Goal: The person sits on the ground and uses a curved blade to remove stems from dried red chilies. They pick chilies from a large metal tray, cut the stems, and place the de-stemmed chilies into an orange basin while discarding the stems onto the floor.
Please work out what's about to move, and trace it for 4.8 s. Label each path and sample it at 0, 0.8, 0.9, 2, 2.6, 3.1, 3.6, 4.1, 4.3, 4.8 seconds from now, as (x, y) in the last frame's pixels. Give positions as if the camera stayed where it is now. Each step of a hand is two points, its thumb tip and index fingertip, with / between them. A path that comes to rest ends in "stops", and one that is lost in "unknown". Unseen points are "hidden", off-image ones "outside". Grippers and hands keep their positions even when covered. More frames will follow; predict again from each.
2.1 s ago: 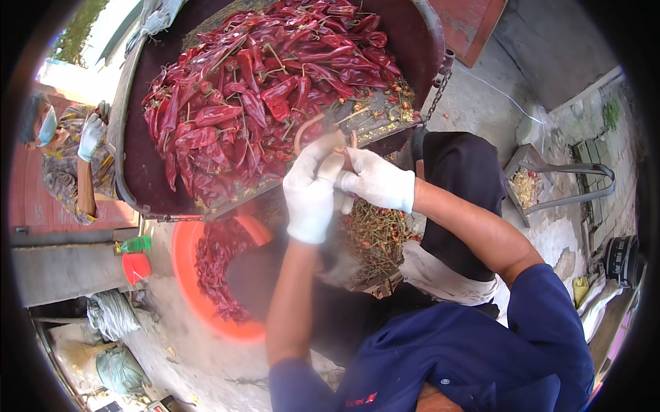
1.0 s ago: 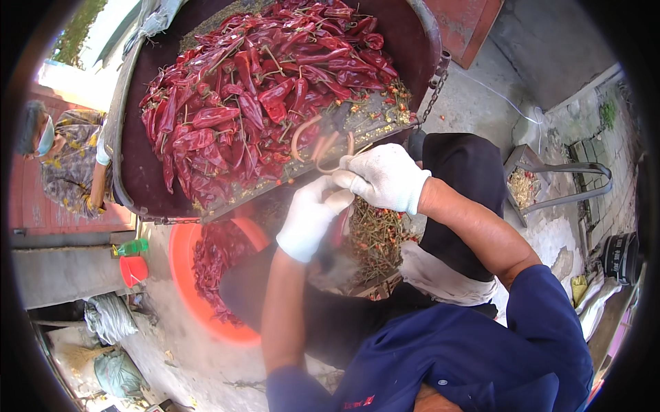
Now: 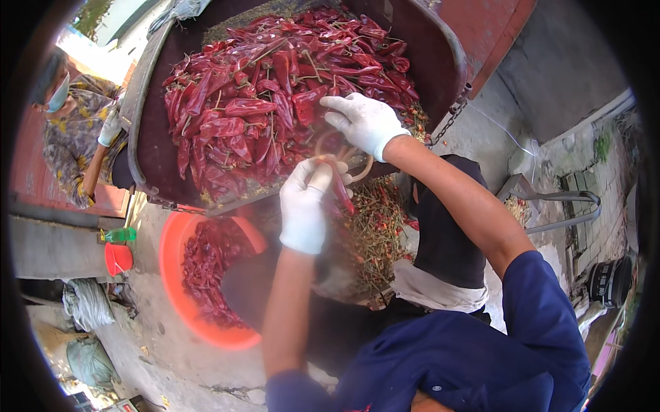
handful of dried red chilies: (335, 180) (337, 166) (337, 172) (332, 188) (311, 185) (311, 182) (312, 179) (318, 171) (320, 173) (338, 182)
left hand: (326, 165)/(330, 158) (347, 162)/(339, 147) (361, 174)/(341, 152) (350, 186)/(344, 185) (326, 174)/(319, 165) (328, 175)/(321, 166) (326, 174)/(319, 161) (335, 172)/(323, 153) (332, 173)/(328, 162) (350, 178)/(348, 172)
right hand: (333, 115)/(331, 103) (345, 180)/(346, 170) (344, 183)/(347, 169) (345, 169)/(349, 182) (345, 140)/(338, 132) (352, 144)/(337, 133) (353, 135)/(340, 134) (350, 165)/(337, 158) (341, 171)/(344, 180) (351, 175)/(347, 163)

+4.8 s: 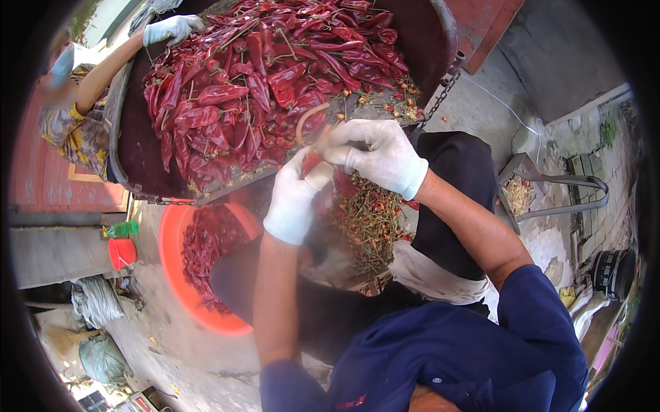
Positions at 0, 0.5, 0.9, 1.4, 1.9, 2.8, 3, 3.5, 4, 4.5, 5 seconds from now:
handful of dried red chilies: (318, 165) (334, 182) (331, 174) (325, 163) (337, 166) (344, 192) (348, 202) (368, 223) (349, 212) (332, 227) (349, 226)
left hand: (330, 160)/(330, 153) (343, 180)/(331, 174) (340, 171)/(334, 162) (320, 157)/(321, 155) (343, 168)/(338, 150) (361, 200)/(345, 167) (364, 209)/(354, 175) (378, 221)/(372, 201) (362, 215)/(345, 183) (346, 230)/(313, 195) (356, 243)/(324, 203)
right hand: (330, 158)/(326, 145) (339, 161)/(336, 162) (373, 100)/(370, 84) (380, 83)/(382, 85) (352, 168)/(347, 182) (377, 193)/(368, 172) (374, 206)/(365, 190) (380, 206)/(379, 200) (374, 219)/(367, 184) (344, 231)/(333, 205) (354, 216)/(352, 209)

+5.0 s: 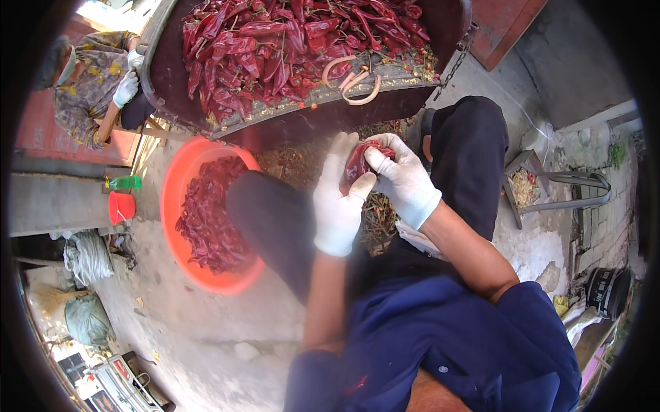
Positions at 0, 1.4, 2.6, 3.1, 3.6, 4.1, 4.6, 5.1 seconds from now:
handful of dried red chilies: (363, 161) (237, 245) hidden hidden hidden hidden hidden hidden
bunch of dried red chilies: hidden hidden (254, 242) (338, 126) (464, 82) (482, 84) (443, 90) (388, 115)
single dried red chili: (419, 179) (419, 179) (419, 179) (419, 179) (419, 179) (405, 163) (383, 138) (351, 133)
left hand: (369, 177)/(342, 135) (226, 249)/(221, 236) (220, 253)/(225, 219) (166, 230)/(160, 221) (410, 195)/(415, 191) (426, 182)/(423, 182) (388, 158)/(388, 150) (363, 161)/(358, 151)
right hand: (369, 150)/(368, 147) (227, 229)/(223, 215) (262, 251)/(260, 244) (339, 131)/(333, 119) (468, 68)/(448, 62) (481, 63)/(469, 65) (436, 90)/(431, 96) (366, 122)/(352, 122)

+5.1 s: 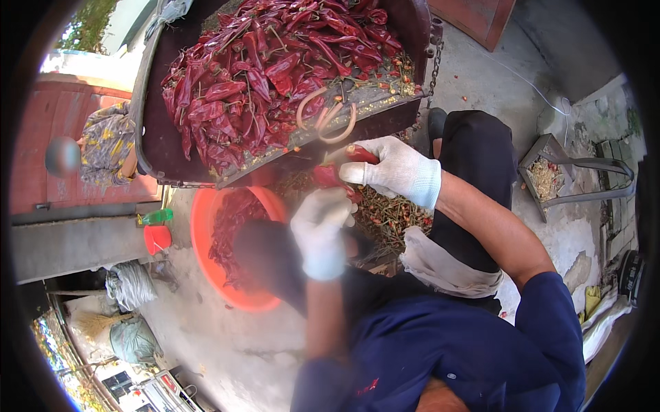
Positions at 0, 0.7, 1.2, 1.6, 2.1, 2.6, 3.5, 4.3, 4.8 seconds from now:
scissors with tan loop handles: (330, 113) (330, 113) (330, 113) (330, 113) (330, 113) (340, 112) (342, 143) (354, 151) (332, 171)
bunch of dried red chilies: (361, 156) (358, 171) (366, 163) (362, 156) (362, 152) (370, 123) (384, 110) (369, 136) (373, 126)
left hand: (345, 204)/(339, 194) (340, 173)/(332, 168) (316, 171)/(330, 175) (345, 178)/(328, 166) (334, 160)/(327, 148) (328, 129)/(320, 111) (363, 156)/(359, 143) (352, 178)/(344, 132) (346, 176)/(331, 169)
right hand: (334, 173)/(328, 168) (349, 183)/(348, 168) (346, 183)/(350, 184) (363, 161)/(357, 147) (357, 158)/(352, 161) (367, 125)/(366, 139) (380, 111)/(378, 121) (369, 139)/(358, 145) (371, 128)/(368, 138)

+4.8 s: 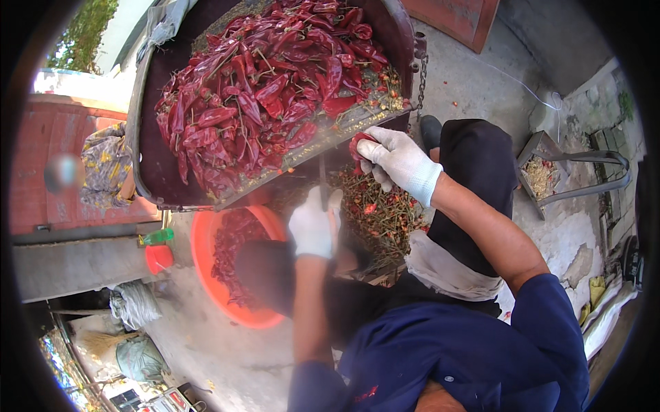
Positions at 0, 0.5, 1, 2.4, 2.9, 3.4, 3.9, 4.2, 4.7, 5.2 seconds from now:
scissors with tan loop handles: (325, 191) (326, 138) (332, 130) stops
bunch of dried red chilies: (361, 145) (357, 145) (361, 143) (373, 123) (363, 156) (363, 186) (359, 166) (360, 150) (357, 154) (366, 140)
left hand: (339, 194)/(324, 188) (326, 130)/(311, 125) (329, 136)/(318, 121) (351, 158)/(345, 149) (343, 162)/(336, 153) (286, 154)/(303, 156) (340, 112)/(332, 110) (331, 142)/(328, 137) (321, 159)/(326, 157) (304, 135)/(291, 125)
right hand: (359, 148)/(357, 157) (352, 149)/(354, 158) (355, 147)/(354, 157) (348, 134)/(358, 131) (355, 168)/(356, 151) (350, 204)/(350, 192) (348, 181)/(349, 166) (365, 156)/(346, 121) (347, 162)/(343, 147) (348, 148)/(349, 144)

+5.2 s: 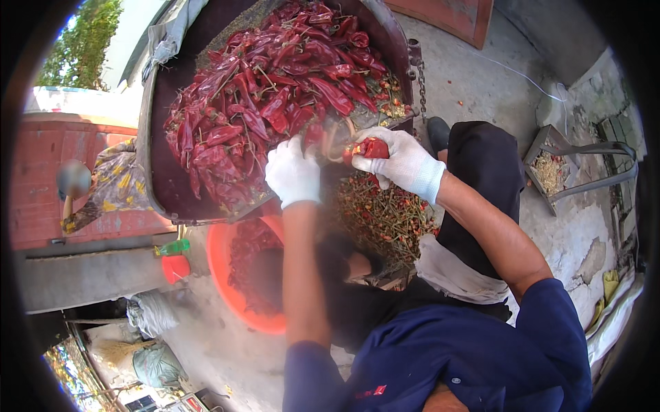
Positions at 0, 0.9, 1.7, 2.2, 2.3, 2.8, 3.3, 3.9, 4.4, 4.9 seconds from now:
bunch of dried red chilies: (369, 150) (359, 154) (368, 174) (381, 141) (385, 140) (382, 192) (366, 183) (371, 150) (377, 132) (374, 133)
left hand: (310, 147)/(297, 138) (353, 177)/(348, 176) (329, 171)/(337, 167) (331, 149)/(335, 142) (337, 147)/(338, 140) (329, 151)/(338, 153) (322, 104)/(331, 92) (315, 88)/(320, 80) (350, 150)/(342, 134) (354, 158)/(348, 134)
right hand: (351, 160)/(353, 155) (345, 173)/(338, 161) (359, 187)/(350, 166) (363, 152)/(360, 148) (367, 149)/(365, 149) (380, 214)/(376, 200) (361, 200)/(360, 187) (360, 165)/(359, 153) (362, 145)/(360, 130) (354, 152)/(354, 127)

